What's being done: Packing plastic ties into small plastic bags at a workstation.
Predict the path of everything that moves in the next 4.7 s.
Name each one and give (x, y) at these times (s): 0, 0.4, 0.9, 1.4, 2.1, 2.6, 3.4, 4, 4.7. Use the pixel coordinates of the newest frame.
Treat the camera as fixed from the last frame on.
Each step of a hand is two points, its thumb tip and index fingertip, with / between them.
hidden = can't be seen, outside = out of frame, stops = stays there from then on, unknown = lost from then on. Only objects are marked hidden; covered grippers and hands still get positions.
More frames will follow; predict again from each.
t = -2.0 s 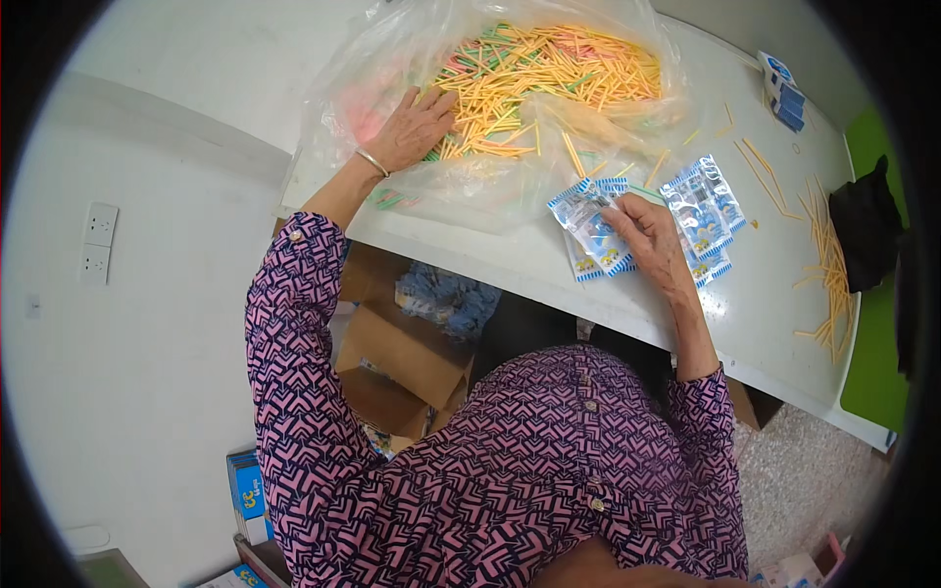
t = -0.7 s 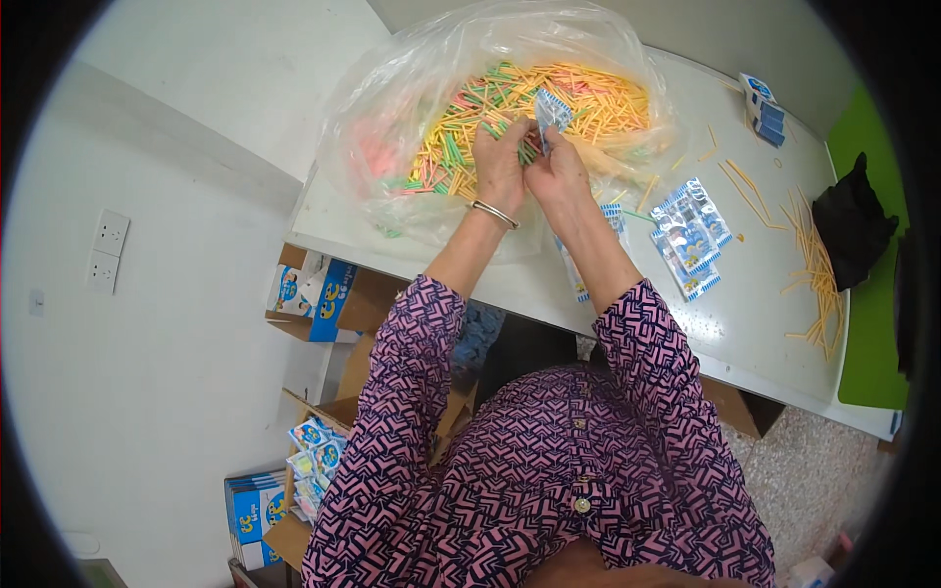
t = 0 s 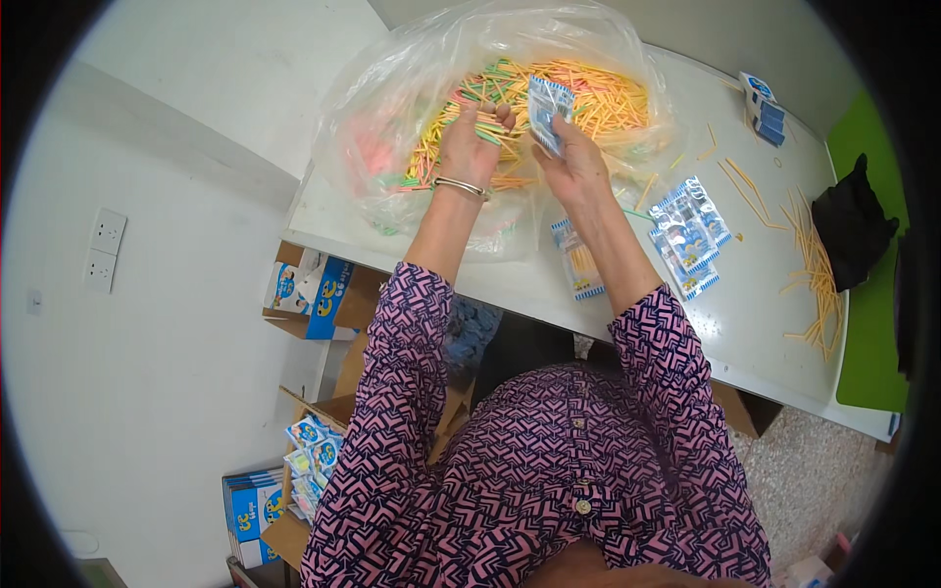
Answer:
small blue-and-white plastic bag: (550, 113) (556, 146) (534, 186) (747, 200) (574, 186) (584, 193) (595, 186) (588, 187) (579, 201)
bunch of green, yellow and pink plastic ties: (490, 128) (484, 118) (512, 124) (497, 114) (522, 121) (544, 148) (592, 199) (586, 197) (575, 207)
left hand: (467, 103)/(478, 100) (462, 91)/(481, 89) (491, 95)/(519, 97) (473, 87)/(490, 85) (508, 76)/(540, 95) (557, 128)/(576, 139) (535, 139)/(541, 127) (494, 153)/(494, 149) (570, 154)/(570, 133)
right hand: (558, 115)/(545, 114) (568, 139)/(557, 140) (540, 175)/(552, 187) (761, 185)/(763, 192) (586, 183)/(576, 191) (595, 188)/(581, 189) (598, 196)/(588, 198) (595, 195)/(587, 205) (585, 205)/(576, 220)

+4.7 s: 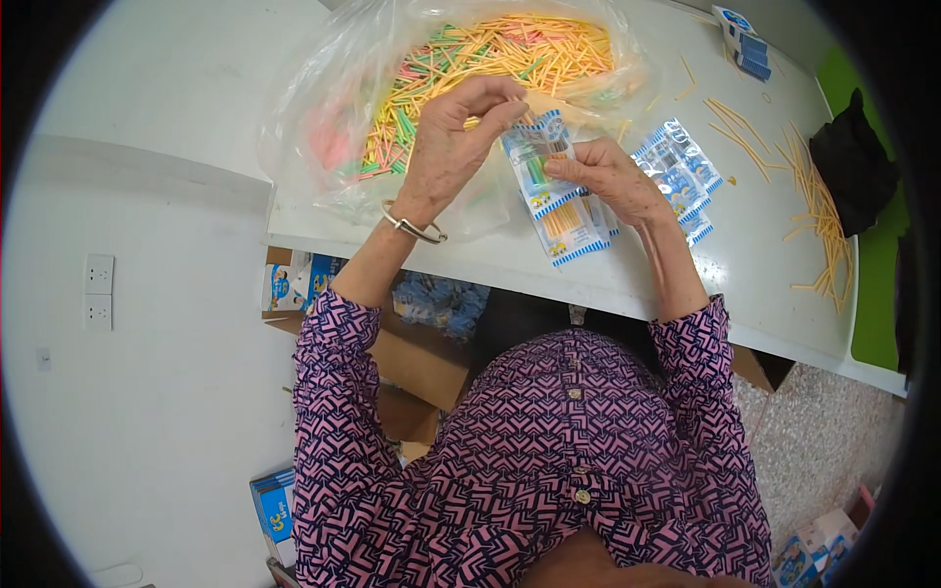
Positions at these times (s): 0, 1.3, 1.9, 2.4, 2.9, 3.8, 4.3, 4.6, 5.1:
small blue-and-white plastic bag: (543, 160) (560, 213) stops
small blue-and-white plastic bag: (672, 172) (672, 155) (606, 168) (529, 181) (527, 193) (512, 21) (432, 62) (474, 55) (516, 134)
bunch of green, yellow and pink plastic ties: (541, 168) (560, 209) stops
bunch of mostly yellow and pink plastic ties: hidden hidden hidden hidden hidden (458, 98) (467, 121) (443, 108) (438, 64)
left hand: (518, 113)/(516, 90) (581, 169)/(577, 125) (586, 136)/(588, 132) (509, 128)/(509, 126) (443, 102)/(447, 83) (466, 82)/(478, 98) (475, 109)/(489, 111) (453, 94)/(465, 98) (452, 49)/(485, 63)
right hand: (548, 165)/(543, 182) (692, 155)/(696, 145) (614, 156)/(613, 155) (551, 175)/(570, 190) (544, 187)/(557, 195) (522, 26)/(508, 26) (443, 62)/(433, 70) (490, 52)/(484, 56) (535, 132)/(530, 145)

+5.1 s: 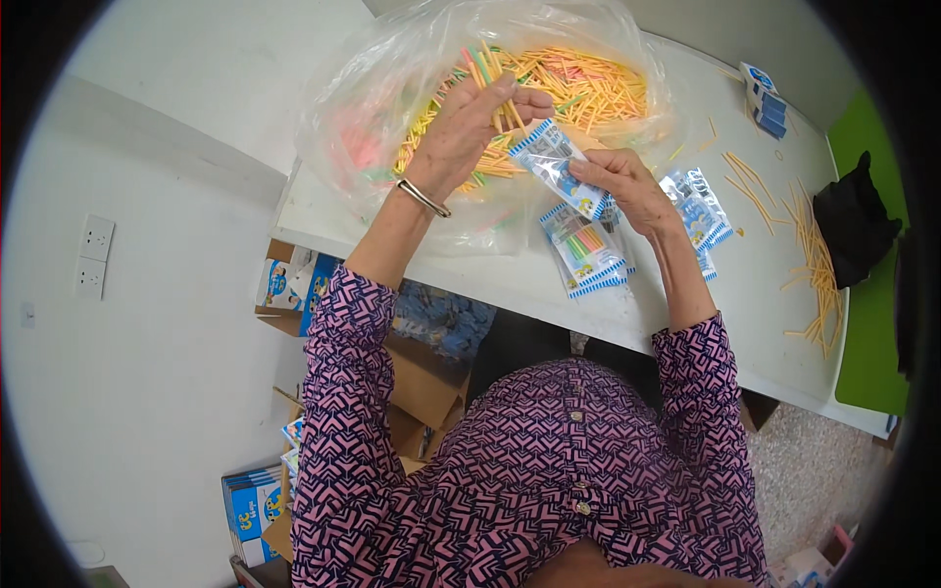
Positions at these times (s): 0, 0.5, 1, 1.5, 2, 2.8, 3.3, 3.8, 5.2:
small blue-and-white plastic bag: (562, 168) (571, 168) (560, 182) (557, 187) (560, 192) (567, 184) (562, 169) (572, 166) (578, 240)
bunch of mostly yellow and pink plastic ties: (496, 87) (518, 100) (519, 107) (514, 122) (514, 122) (581, 189) (584, 186) (599, 187) (617, 248)
left hand: (514, 75)/(538, 94) (545, 103)/(572, 127) (534, 104)/(569, 118) (517, 95)/(559, 113) (527, 117)/(562, 129) (549, 141)/(540, 120) (563, 143)/(560, 126) (582, 154)/(571, 119) (568, 273)/(577, 253)
right hand: (574, 167)/(565, 179) (580, 170)/(567, 179) (573, 182)/(557, 187) (574, 185)/(559, 195) (574, 190)/(566, 206) (579, 180)/(563, 186) (577, 168)/(557, 161) (576, 185)/(565, 183) (632, 234)/(638, 227)

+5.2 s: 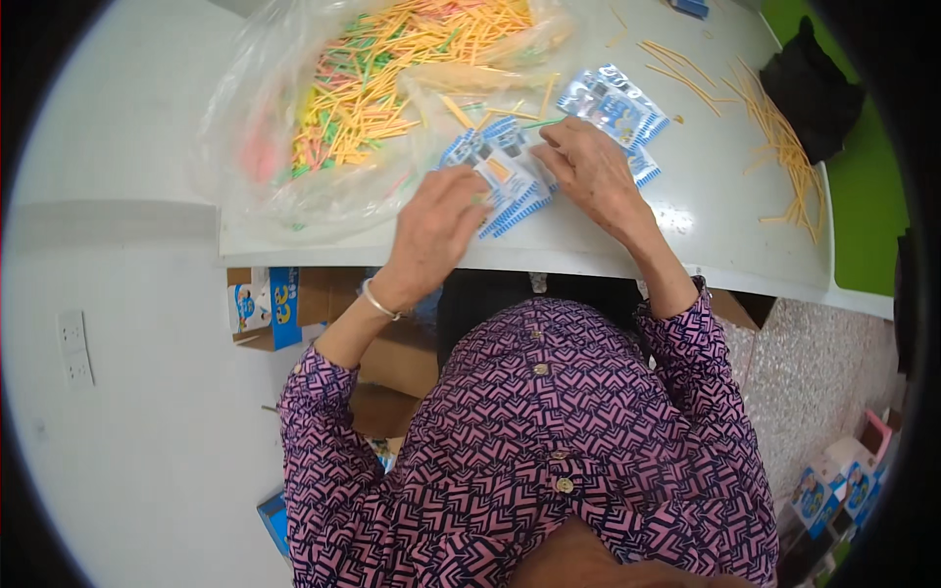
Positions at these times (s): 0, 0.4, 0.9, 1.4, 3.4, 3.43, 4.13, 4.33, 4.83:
small blue-and-white plastic bag: (487, 173) (459, 191) stops
small blue-and-white plastic bag: (613, 107) (613, 107) (603, 98) (510, 136) (463, 137) (466, 126) (446, 36) (426, 36) (442, 86)
bunch of mostly yellow and pink plastic ties: (497, 171) (482, 178) (463, 188) (444, 198) stops
bunch of yellow plastic ties: hidden hidden hidden hidden (334, 74) (334, 74) (391, 61) (392, 70) (345, 54)
left hand: (483, 212)/(484, 188) (511, 197)/(512, 174) (517, 152)/(509, 129) (499, 118)/(502, 110) (346, 97)/(342, 94) (343, 90)/(343, 88) (404, 44)/(403, 42) (379, 47)/(388, 45) (330, 32)/(359, 29)
right hand: (546, 151)/(554, 141) (620, 128)/(652, 111) (627, 97)/(637, 95) (524, 126)/(524, 120) (491, 132)/(499, 151) (492, 121)/(497, 140) (441, 42)/(428, 44) (437, 36)/(428, 35) (461, 84)/(461, 99)

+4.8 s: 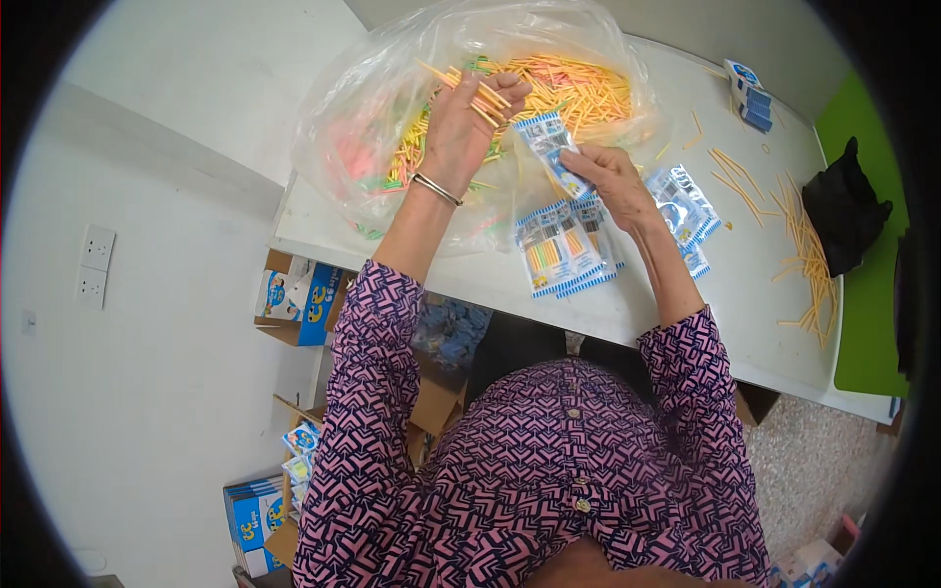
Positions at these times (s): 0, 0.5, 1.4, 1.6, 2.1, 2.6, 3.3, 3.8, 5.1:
small blue-and-white plastic bag: (556, 154) (565, 177) (569, 193) (572, 194) (570, 194) (570, 189) (562, 190) (547, 173) (537, 166)
bunch of yellow plastic ties: (473, 94) (483, 106) (477, 126) (497, 123) (504, 129) (507, 139) (518, 124) (503, 135) (538, 176)
left hand: (467, 69)/(491, 76) (488, 86)/(512, 97) (478, 99)/(496, 111) (494, 96)/(512, 108) (498, 101)/(518, 109) (510, 122)/(525, 127) (538, 119)/(555, 128) (521, 128)/(548, 135) (542, 159)/(546, 134)
right hand: (565, 155)/(560, 168) (572, 173)/(569, 185) (576, 183)/(577, 198) (580, 175)/(582, 198) (579, 184)/(580, 197) (580, 180)/(574, 187) (566, 182)/(564, 181) (560, 169)/(551, 167) (541, 176)/(530, 171)

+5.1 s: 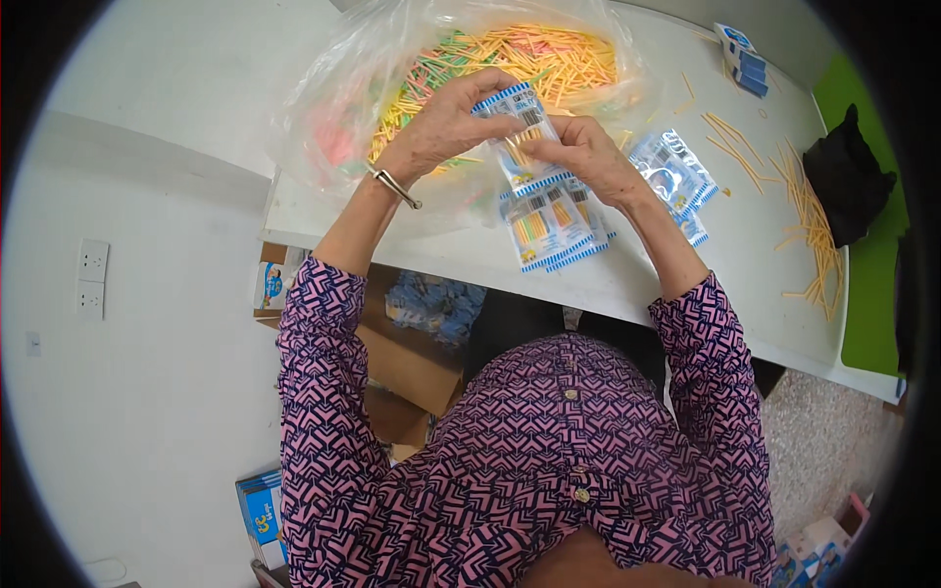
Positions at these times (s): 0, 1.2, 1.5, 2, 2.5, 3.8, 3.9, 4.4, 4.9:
small blue-and-white plastic bag: (520, 138) (534, 216) stops
small blue-and-white plastic bag: (675, 172) (667, 162) (659, 158) (586, 190) (555, 176) (554, 178) (554, 178) (554, 153) (501, 79)
bunch of yellow plastic ties: (523, 148) (532, 213) stops
left hand: (523, 130)/(527, 104) (553, 189)/(558, 143) (615, 152)/(608, 115) (562, 170)/(564, 157) (440, 122)/(428, 119) (421, 124)/(424, 99) (430, 116)/(431, 99) (430, 107)/(419, 98) (435, 78)/(450, 76)
right hand: (524, 147)/(513, 143) (664, 167)/(679, 165) (667, 154)/(677, 150) (592, 177)/(593, 179) (565, 171)/(578, 188) (564, 174)/(573, 189) (563, 175)/(574, 189) (561, 150)/(567, 173) (497, 80)/(489, 85)

